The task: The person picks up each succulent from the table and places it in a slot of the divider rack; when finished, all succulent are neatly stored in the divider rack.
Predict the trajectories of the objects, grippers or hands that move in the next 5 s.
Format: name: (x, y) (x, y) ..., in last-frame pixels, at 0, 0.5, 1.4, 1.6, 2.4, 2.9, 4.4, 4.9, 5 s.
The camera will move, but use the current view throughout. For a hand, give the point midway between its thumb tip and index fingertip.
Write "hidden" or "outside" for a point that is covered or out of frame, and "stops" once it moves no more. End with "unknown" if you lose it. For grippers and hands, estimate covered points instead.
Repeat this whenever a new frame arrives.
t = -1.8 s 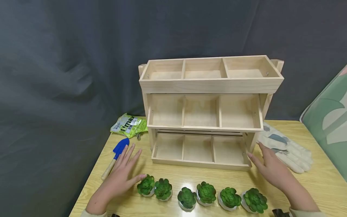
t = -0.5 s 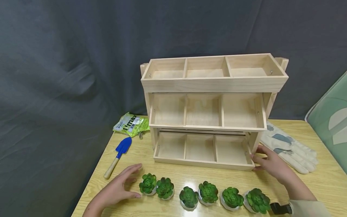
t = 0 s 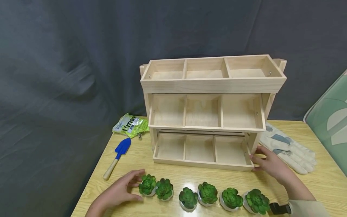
green succulent in white pot: (147, 186) (147, 186) (146, 184) (145, 182) (154, 166) (163, 155) (173, 147) stops
left hand: (148, 183) (153, 184) (151, 184) (150, 182) (158, 167) (168, 156) (178, 149) stops

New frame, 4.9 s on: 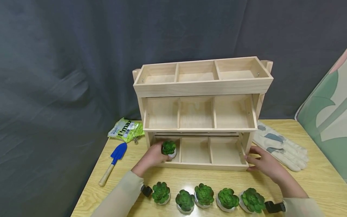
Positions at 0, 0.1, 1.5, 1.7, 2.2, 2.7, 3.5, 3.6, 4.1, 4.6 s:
green succulent in white pot: (161, 193) (161, 193) (161, 193) (161, 193) (161, 193) (161, 193) (161, 194) (161, 193) (161, 193) (160, 184)
left hand: (175, 150) (175, 150) (163, 169) (161, 174) (159, 184) (163, 192) (165, 194) (165, 194) (165, 194) (164, 184)

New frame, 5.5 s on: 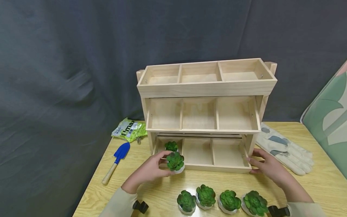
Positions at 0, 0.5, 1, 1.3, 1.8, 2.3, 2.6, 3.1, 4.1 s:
green succulent in white pot: (176, 162) (183, 157) (190, 152) (195, 149) (198, 149) (200, 150) stops
left hand: (178, 163) (186, 157) (193, 153) (199, 150) (202, 150) (204, 151) (205, 151) (205, 150) (196, 158)

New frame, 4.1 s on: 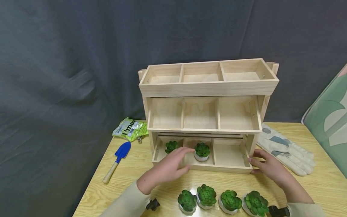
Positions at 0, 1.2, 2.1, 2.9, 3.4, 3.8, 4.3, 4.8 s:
green succulent in white pot: (187, 201) (187, 201) (187, 202) (187, 201) (186, 188) (193, 180) (203, 174) (216, 162)
left hand: (197, 158) (188, 195) (192, 202) (191, 200) (191, 187) (197, 179) (207, 172) (219, 162)

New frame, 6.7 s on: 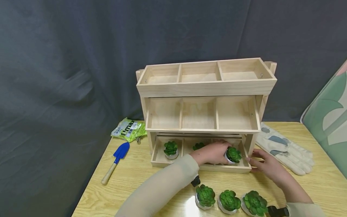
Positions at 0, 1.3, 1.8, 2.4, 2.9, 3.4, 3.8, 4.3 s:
left hand: (235, 156) (215, 148) (194, 149) (168, 149) (151, 148) (153, 147) (156, 149) (156, 150)

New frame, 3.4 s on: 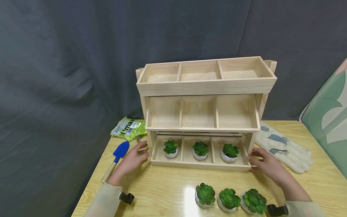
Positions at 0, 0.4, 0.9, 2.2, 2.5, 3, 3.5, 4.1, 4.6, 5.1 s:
green succulent in white pot: (254, 202) (254, 202) (254, 202) (254, 202) (254, 202) (254, 202) (254, 202) (254, 202) (256, 199) (256, 194)
right hand: (251, 151) (251, 151) (253, 152) (263, 179) (263, 187) (262, 197) (257, 198) (257, 200) (258, 198) (259, 193)

